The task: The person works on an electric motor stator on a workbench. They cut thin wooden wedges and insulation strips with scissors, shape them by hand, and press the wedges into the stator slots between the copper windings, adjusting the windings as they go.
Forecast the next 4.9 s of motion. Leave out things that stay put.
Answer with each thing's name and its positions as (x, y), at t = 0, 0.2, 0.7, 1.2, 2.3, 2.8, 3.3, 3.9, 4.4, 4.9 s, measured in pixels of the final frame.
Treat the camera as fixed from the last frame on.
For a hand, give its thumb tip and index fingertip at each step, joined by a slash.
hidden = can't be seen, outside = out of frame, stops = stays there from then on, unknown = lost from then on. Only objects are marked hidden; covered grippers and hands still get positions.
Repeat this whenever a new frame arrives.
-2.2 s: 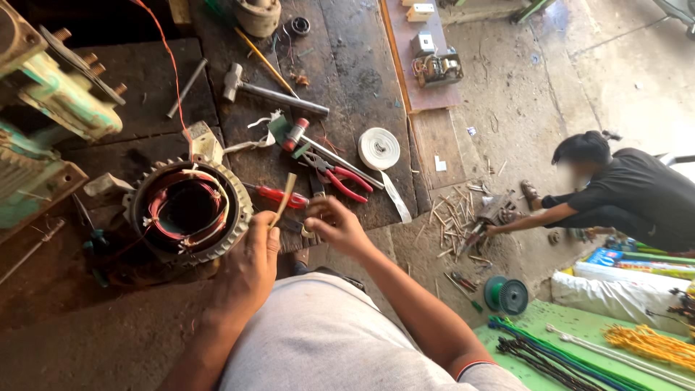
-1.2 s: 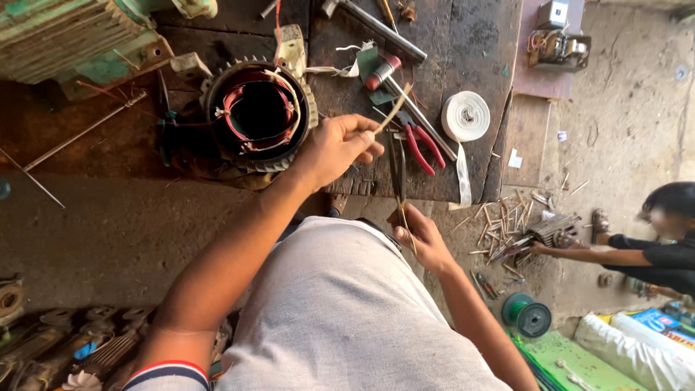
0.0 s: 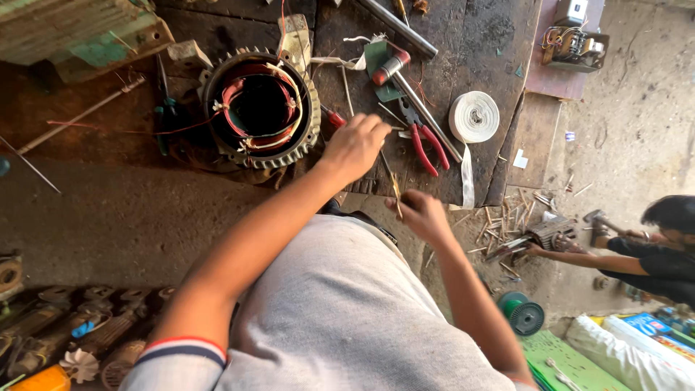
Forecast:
brass-handled scissors: (392, 182) (393, 189) (412, 186) (397, 186) (262, 125) stops
thin whitish insulation sleeve: (392, 115) (392, 115) (393, 140) (378, 144) (372, 188) (316, 203) (371, 267) (360, 273) (350, 190) (410, 144)
left hand: (380, 141)/(385, 129) (384, 118)/(390, 106) (372, 145)/(368, 141) (364, 149)/(370, 142) (356, 185)/(361, 183) (310, 170)/(307, 157) (327, 187)/(330, 183) (324, 206)/(327, 198) (328, 123)/(337, 119) (342, 174)/(339, 153)
right hand: (387, 202)/(397, 213) (390, 219)/(395, 227) (394, 210)/(391, 217) (396, 208)/(402, 218) (389, 184)/(389, 163) (333, 205)/(330, 194) (385, 248)/(393, 240) (377, 260)/(398, 252) (353, 174)/(355, 171) (404, 145)/(410, 137)

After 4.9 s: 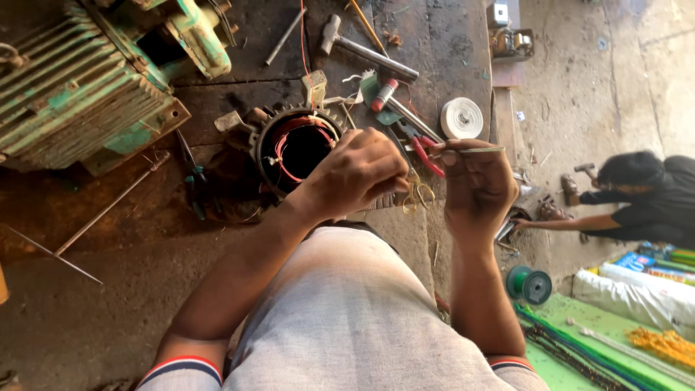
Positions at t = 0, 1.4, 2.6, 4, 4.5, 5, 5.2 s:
left hand: (408, 188)/(398, 172) (343, 202)/(337, 186) outside outside outside outside outside
right hand: (450, 153)/(455, 145) (384, 151)/(384, 133) (151, 290)/(132, 284) unknown

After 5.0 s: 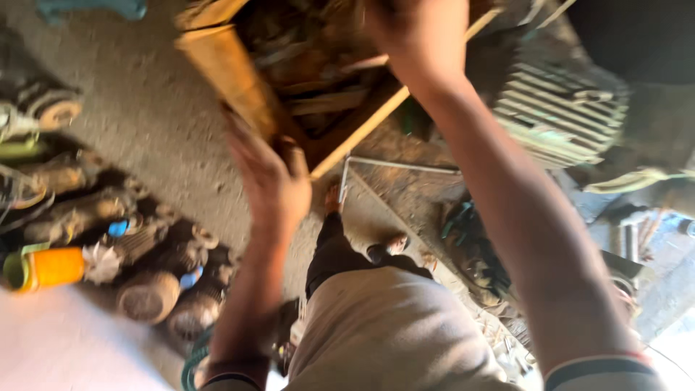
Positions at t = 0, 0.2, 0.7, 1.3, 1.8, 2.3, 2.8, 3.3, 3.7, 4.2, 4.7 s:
brass-handled scissors: (547, 333) (547, 333) (547, 333) (547, 333) (547, 333) (532, 343) (552, 354) (578, 331) stops
thin yellowish insulation sleeve: (367, 63) (526, 65) (521, 324) (585, 347) outside (597, 346) (587, 325) outside outside outside outside
cardboard box: (320, 71) (318, 27) (393, 136) stops
red lead wire: hidden hidden hidden hidden hidden (660, 379) (660, 379) (650, 383) (641, 387) outside outside
left hand: (290, 144)/(228, 113) (265, 96)/(199, 67) (510, 329)/(528, 315) (555, 373)/(564, 352) outside (586, 349)/(583, 349) (580, 333)/(573, 327) outside outside outside outside
right hand: outside/(406, 1) (556, 64)/(546, 82) (516, 338)/(538, 322) (554, 359)/(546, 349) (546, 368)/(538, 364) (526, 362)/(518, 356) (543, 380)/(532, 383) outside/(576, 384) outside outside outside

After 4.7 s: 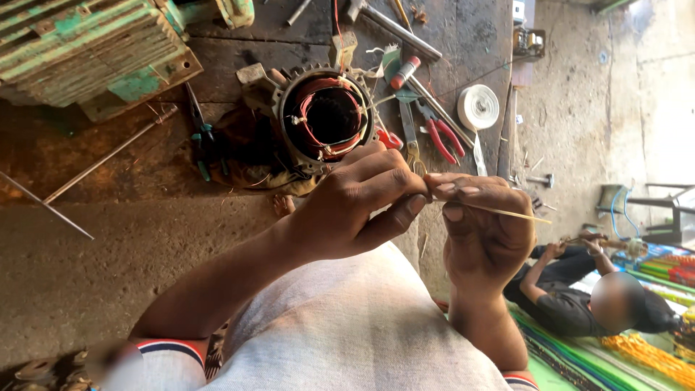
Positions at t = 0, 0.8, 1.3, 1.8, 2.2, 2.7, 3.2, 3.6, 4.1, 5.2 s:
brass-handled scissors: (410, 139) (410, 139) (410, 139) (410, 139) (410, 139) (410, 139) (410, 139) (412, 142) (412, 167) (421, 182)
thin yellowish insulation sleeve: (497, 211) (486, 220) (485, 225) (461, 194) (383, 153) (307, 192) (309, 137) stops
red lead wire: (430, 197) (424, 199) (426, 200) (395, 172) (355, 156) (306, 221) (302, 186) hidden hidden (331, 176)
left hand: (420, 201)/(420, 194) (416, 202)/(414, 194) (416, 203)/(416, 195) (376, 172)/(377, 168) (353, 148)/(360, 139) (337, 292)/(341, 279) (329, 296)/(334, 284) (220, 203)/(203, 187) (245, 195)/(238, 191) (393, 129)/(387, 120)
right hand: (453, 207)/(464, 199) (446, 206)/(458, 201) (444, 206)/(459, 203) (414, 185)/(424, 176) (363, 162)/(364, 154) (314, 224)/(312, 203) (347, 156)/(346, 142) (404, 173)/(414, 163) (399, 187)/(405, 196) (418, 211)/(414, 212)

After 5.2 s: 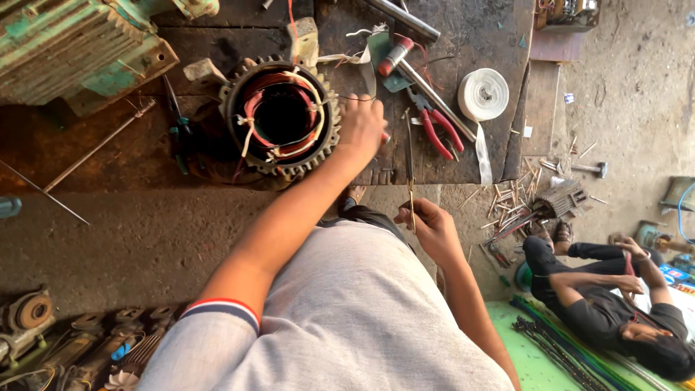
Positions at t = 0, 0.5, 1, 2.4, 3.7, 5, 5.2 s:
brass-handled scissors: (410, 179) (423, 171) (418, 172) (6, 176) outside outside outside
flat tan insulation strip: (356, 100) (417, 117) (399, 113) hidden hidden hidden hidden
left hand: (385, 120)/(377, 109) (396, 131)/(396, 120) (385, 129)/(383, 118) outside outside outside outside
right hand: (403, 211)/(401, 212) (419, 199)/(413, 203) (417, 200)/(412, 204) (97, 207)/(95, 199) outside outside outside

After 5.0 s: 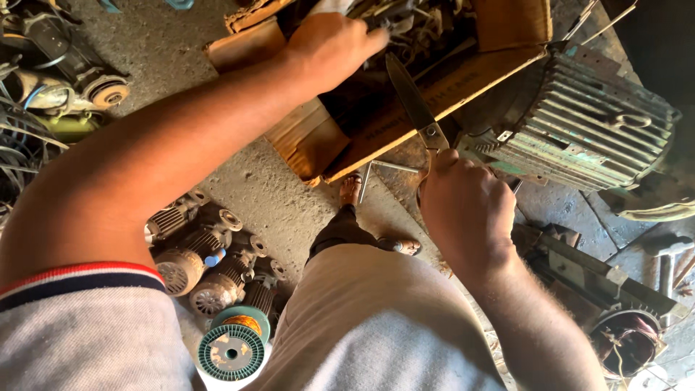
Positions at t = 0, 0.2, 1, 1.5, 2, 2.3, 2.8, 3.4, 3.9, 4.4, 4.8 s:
brass-handled scissors: (430, 130) (431, 137) (420, 153) (421, 150) (432, 169) (433, 170) (432, 172) (504, 144) (448, 62) (499, 71) (496, 71)
cardboard box: (380, 76) (380, 76) (380, 76) (380, 76) (380, 76) (380, 76) (380, 76) (362, 57) (385, 51) (383, 60) (382, 61)
tangle of insulation scraps: (410, 27) (396, 32) (389, 36) (394, 38) (404, 36) (404, 35) (398, 42) (358, 24) (360, 34) (372, 22) (369, 20)
left hand: (355, 49)/(366, 43) (327, 94)/(328, 89) (329, 81)/(337, 78) (335, 91)/(342, 88) (364, 81)/(364, 75) (367, 65)/(366, 67) (359, 44)/(353, 38) (360, 92)/(378, 79) (404, 86)/(426, 73) (395, 59)/(400, 47) (384, 66)/(378, 64)
right hand: (438, 172)/(453, 182) (445, 174)/(455, 185) (421, 187)/(446, 201) (422, 187)/(446, 200) (436, 205)/(457, 217) (435, 205)/(458, 217) (437, 206)/(456, 219) (503, 173)/(526, 186) (447, 98)/(462, 98) (470, 101)/(470, 93) (467, 102)/(467, 93)

